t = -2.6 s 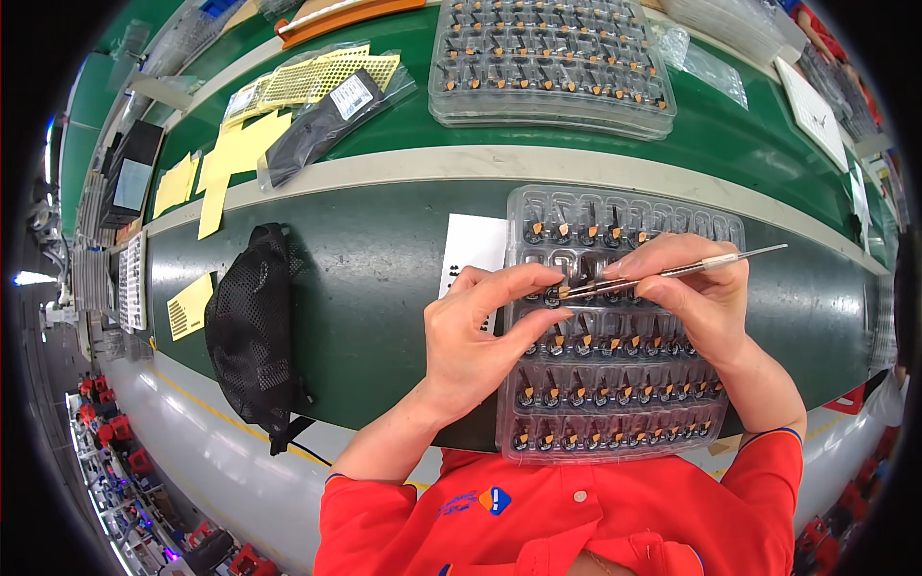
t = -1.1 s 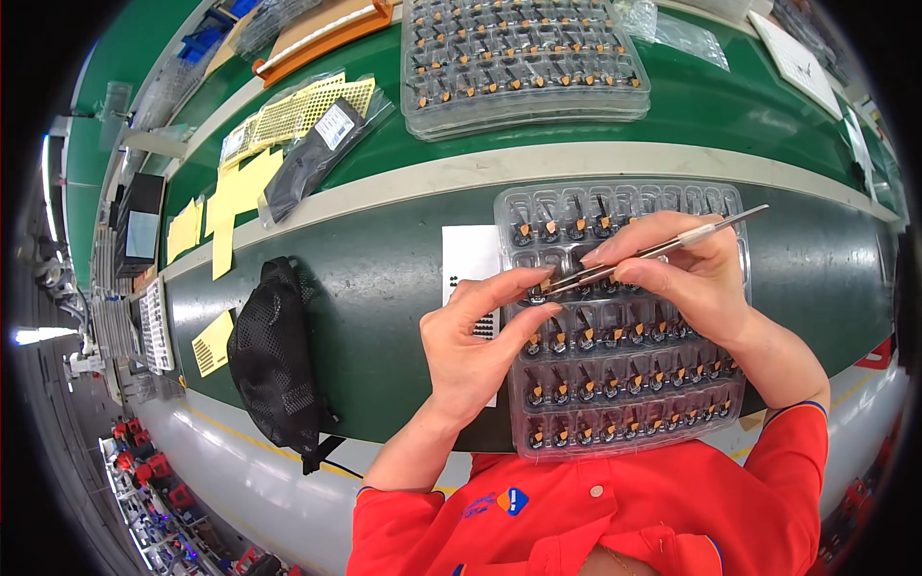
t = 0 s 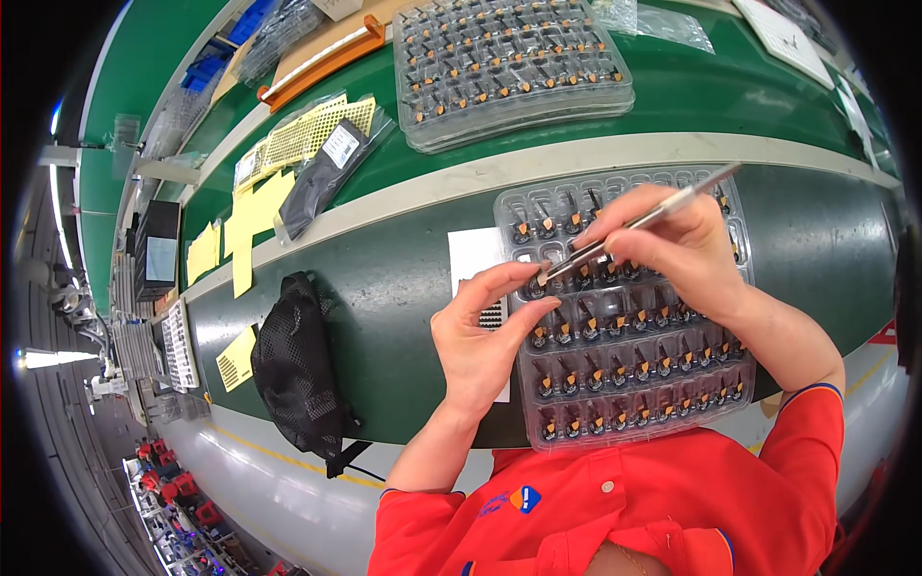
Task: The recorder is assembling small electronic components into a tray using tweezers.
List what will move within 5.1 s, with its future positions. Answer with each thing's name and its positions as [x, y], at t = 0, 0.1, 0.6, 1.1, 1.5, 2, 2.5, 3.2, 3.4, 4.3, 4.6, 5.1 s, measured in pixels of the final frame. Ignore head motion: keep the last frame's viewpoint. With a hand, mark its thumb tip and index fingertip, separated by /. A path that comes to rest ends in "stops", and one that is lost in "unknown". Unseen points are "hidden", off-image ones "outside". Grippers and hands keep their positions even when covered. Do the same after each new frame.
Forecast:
metal tweezers with white tape band: [641, 223] [642, 200] [640, 197] [637, 240] [637, 239] [639, 231] [642, 236] [645, 250] [644, 250] stops
left hand: [548, 305]/[528, 266] [547, 304]/[521, 260] [528, 295]/[491, 260] [544, 299]/[507, 259] [548, 302]/[515, 265] [553, 302]/[518, 267] [551, 304]/[518, 267] [553, 307]/[537, 276] stops
right hand: [615, 240]/[600, 237] [624, 213]/[609, 217] [629, 198]/[613, 210] [613, 255]/[595, 252] [615, 253]/[599, 252] [622, 237]/[608, 242] [620, 249]/[605, 249] [614, 272]/[603, 259] [616, 270]/[604, 258] [624, 259]/[609, 254] stops

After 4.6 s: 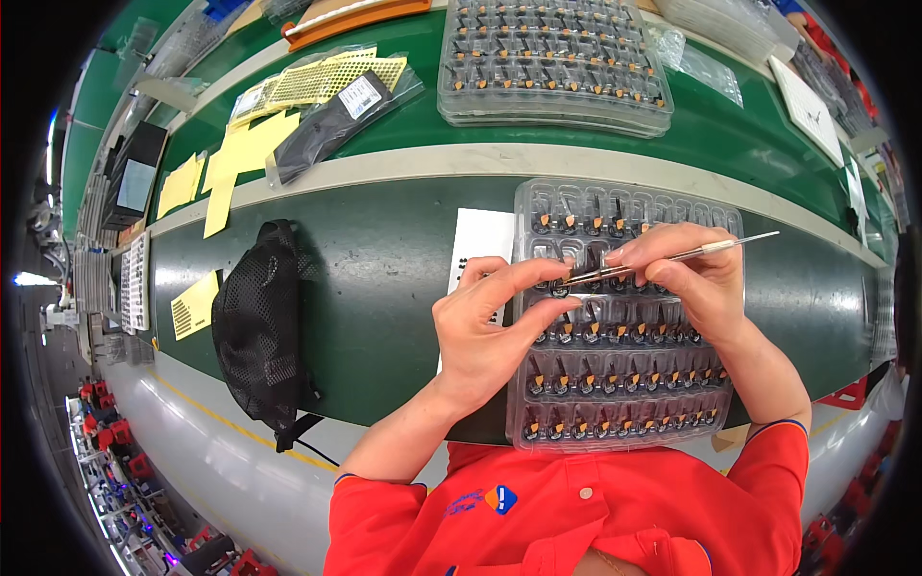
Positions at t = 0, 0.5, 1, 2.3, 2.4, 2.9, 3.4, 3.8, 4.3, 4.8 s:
metal tweezers with white tape band: [670, 258] [671, 258] [670, 257] [669, 261] [670, 260] [679, 237] [670, 250] [671, 263] [679, 252] [671, 258]
left hand: [565, 306]/[559, 271] [564, 308]/[559, 273] [564, 307]/[560, 274] [563, 306]/[559, 273] [562, 307]/[558, 274] [557, 301]/[535, 246] [553, 302]/[532, 250] [552, 302]/[531, 254] [558, 305]/[535, 257] [562, 306]/[555, 271]
right hand: [649, 268]/[632, 262] [651, 267]/[636, 260] [650, 266]/[634, 261] [650, 270]/[634, 264] [651, 266]/[636, 263] [673, 235]/[650, 233] [647, 256]/[628, 257] [643, 274]/[627, 266] [658, 260]/[641, 254] [645, 270]/[626, 259]

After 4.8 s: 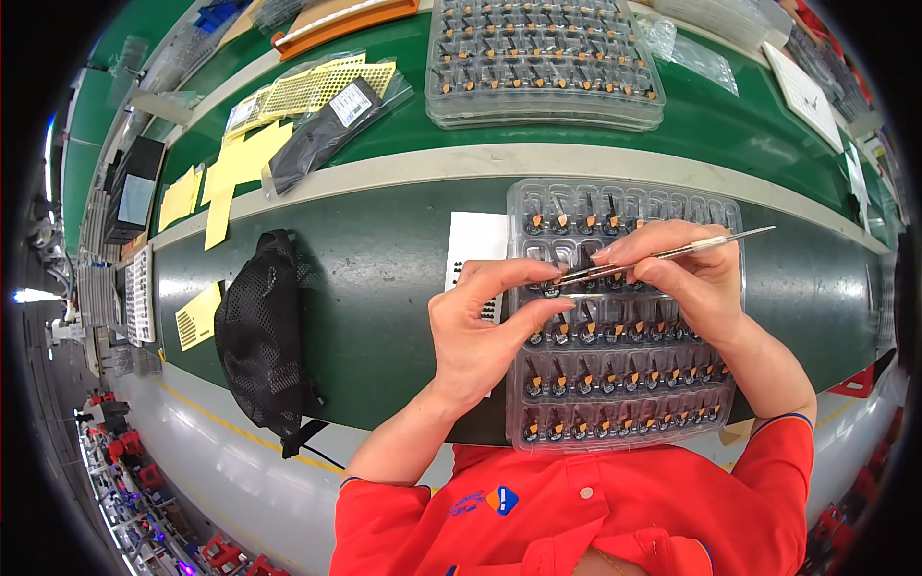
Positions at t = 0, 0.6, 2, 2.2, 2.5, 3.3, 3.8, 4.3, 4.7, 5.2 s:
right hand: [638, 269]/[619, 258] [639, 261]/[620, 254] [648, 249]/[625, 244] [643, 252]/[622, 245] [642, 251]/[622, 247] [647, 250]/[623, 246] [643, 250]/[621, 248] [650, 251]/[626, 251] stops

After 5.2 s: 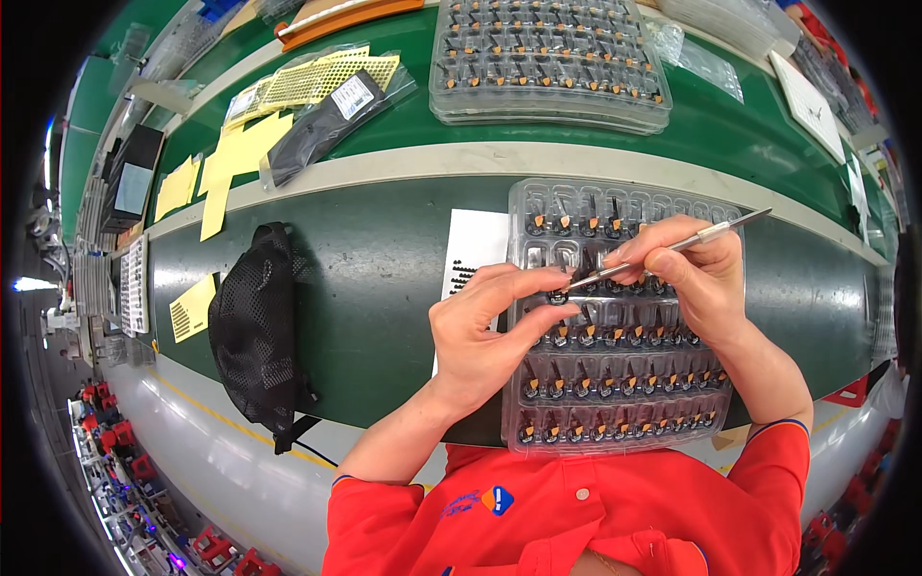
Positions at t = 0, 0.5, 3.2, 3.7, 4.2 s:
metal tweezers with white tape band: [670, 249] [672, 254] [654, 224] stops
left hand: [559, 312]/[558, 280] [556, 313]/[556, 281] [562, 304]/[543, 263] unknown
right hand: [654, 251]/[632, 253] [659, 259]/[636, 261] [647, 219]/[622, 225] stops

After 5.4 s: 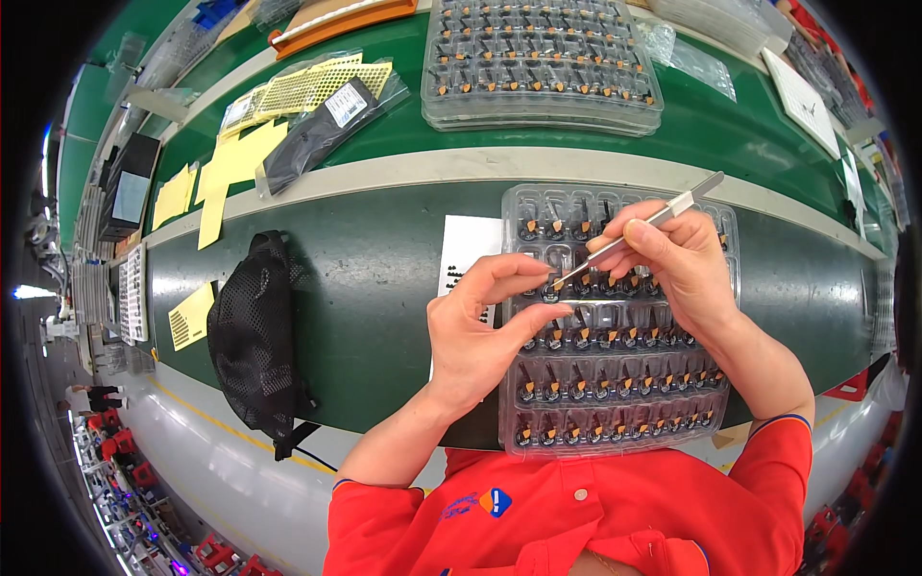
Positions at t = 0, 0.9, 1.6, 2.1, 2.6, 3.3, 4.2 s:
metal tweezers with white tape band: [643, 228] [668, 266] [666, 273] [666, 273] [593, 228] [574, 219] [566, 233]
left hand: [554, 309]/[535, 269] [542, 307]/[526, 264] [542, 308]/[528, 265] [543, 310]/[527, 266] [557, 317]/[542, 270] [547, 304]/[528, 252] [422, 237]/[410, 209]
right hand: [633, 224]/[610, 230] [642, 276]/[627, 266] [633, 283]/[622, 275] [638, 281]/[622, 270] [594, 276]/[601, 268] [569, 272]/[577, 266] [578, 268]/[588, 255]

